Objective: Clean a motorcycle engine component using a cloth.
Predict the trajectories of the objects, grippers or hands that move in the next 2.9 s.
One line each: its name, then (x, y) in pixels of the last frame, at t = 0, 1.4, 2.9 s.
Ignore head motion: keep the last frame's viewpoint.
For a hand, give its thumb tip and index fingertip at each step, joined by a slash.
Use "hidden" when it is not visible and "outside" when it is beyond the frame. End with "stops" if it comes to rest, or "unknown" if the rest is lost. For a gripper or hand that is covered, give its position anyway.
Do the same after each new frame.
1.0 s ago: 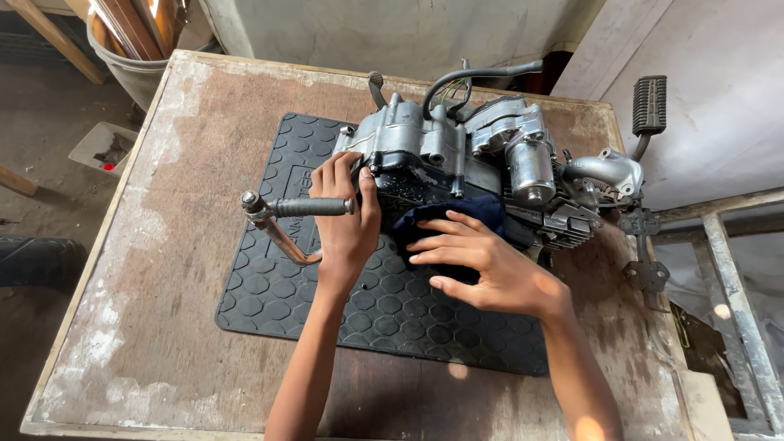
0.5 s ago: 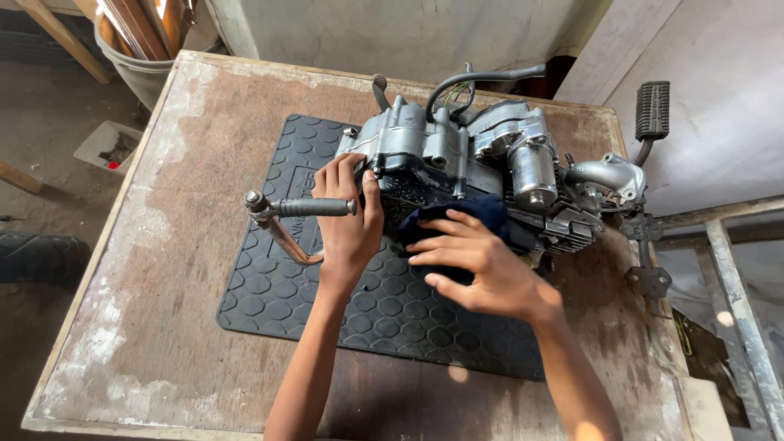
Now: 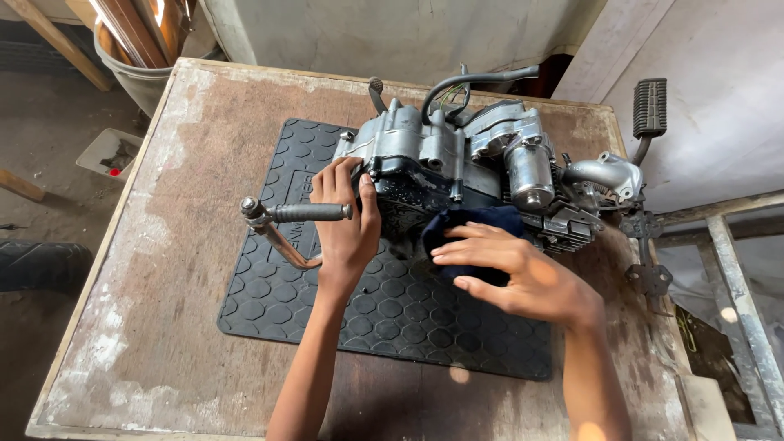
right hand: (458, 282)/(437, 265) (448, 277)/(430, 264) (461, 272)/(441, 248)

